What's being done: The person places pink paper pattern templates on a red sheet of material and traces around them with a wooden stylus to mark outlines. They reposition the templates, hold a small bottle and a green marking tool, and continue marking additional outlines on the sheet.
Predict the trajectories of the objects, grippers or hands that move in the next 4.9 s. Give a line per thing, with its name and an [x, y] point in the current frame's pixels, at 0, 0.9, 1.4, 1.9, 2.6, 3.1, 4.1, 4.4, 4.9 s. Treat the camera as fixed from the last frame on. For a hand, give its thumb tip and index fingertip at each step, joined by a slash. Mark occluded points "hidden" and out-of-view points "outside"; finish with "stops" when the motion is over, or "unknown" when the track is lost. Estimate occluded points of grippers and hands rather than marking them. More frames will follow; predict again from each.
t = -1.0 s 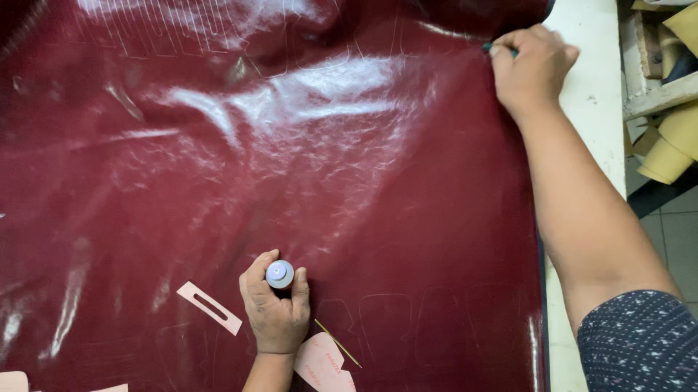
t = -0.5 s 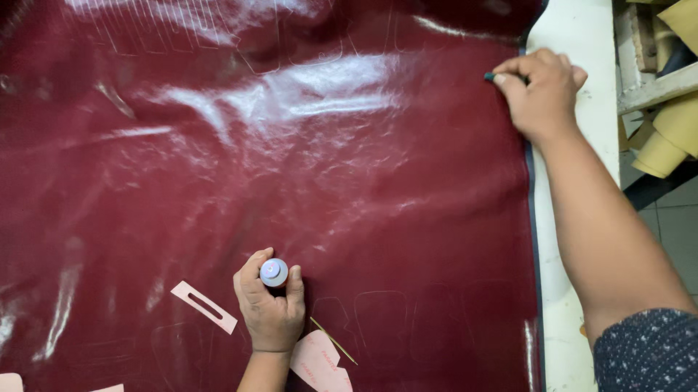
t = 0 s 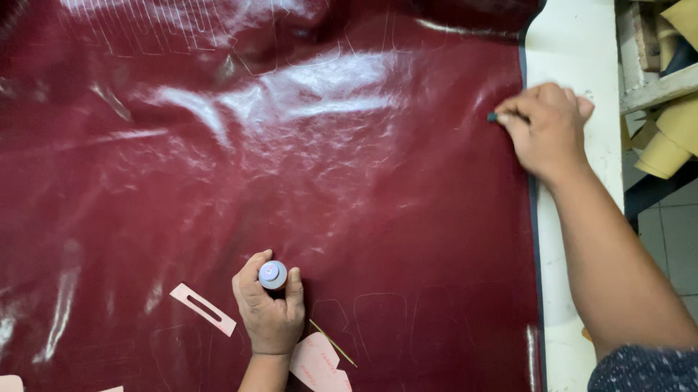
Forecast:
small green cloth: [495, 117] [449, 139] [452, 132] [439, 123] [438, 88] [309, 235] stops
small bottle with red label: [273, 277] [272, 278] [272, 277] [273, 276] [273, 275] [272, 277] [264, 300] stops
pink notched tapered paper template: [318, 365] [318, 365] [318, 365] [318, 365] [318, 365] [318, 365] [365, 367] outside outside
thin wooden stylus: [333, 343] [333, 343] [333, 343] [333, 343] [333, 343] [333, 343] [365, 340] [375, 382] outside
left hand: [298, 271]/[263, 255] [297, 272]/[260, 256] [297, 272]/[262, 256] [296, 271]/[260, 255] [295, 275]/[260, 258] [293, 285]/[255, 274] outside/[287, 391] outside outside
right hand: [501, 119]/[500, 119] [458, 135]/[458, 137] [463, 133]/[460, 136] [448, 121]/[446, 124] [455, 83]/[451, 86] [391, 266]/[386, 241] outside/[367, 379] outside outside

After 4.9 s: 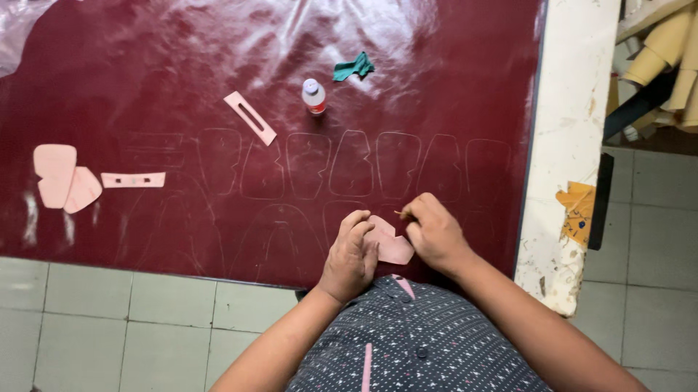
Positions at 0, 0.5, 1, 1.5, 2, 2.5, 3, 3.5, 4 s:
pink notched tapered paper template: [388, 242] [427, 210] [455, 187] [412, 181] [445, 165] [502, 100] [497, 100] [494, 108] [495, 98]
thin wooden stylus: [402, 213] [456, 213] [457, 200] [459, 184] hidden hidden hidden hidden hidden
left hand: [374, 243]/[371, 223] [379, 217]/[372, 187] [318, 190]/[293, 166] [364, 193]/[377, 186] [442, 168]/[431, 138] [501, 114]/[505, 86] [496, 114]/[499, 85] [490, 93]/[495, 73] [502, 110]/[507, 84]
right hand: [411, 222]/[404, 214] [441, 219]/[447, 203] [471, 190]/[469, 187] [434, 184]/[426, 177] [470, 169]/[468, 156] [543, 97]/[538, 86] [534, 88]/[528, 72] [522, 93]/[526, 70] [531, 113]/[533, 107]

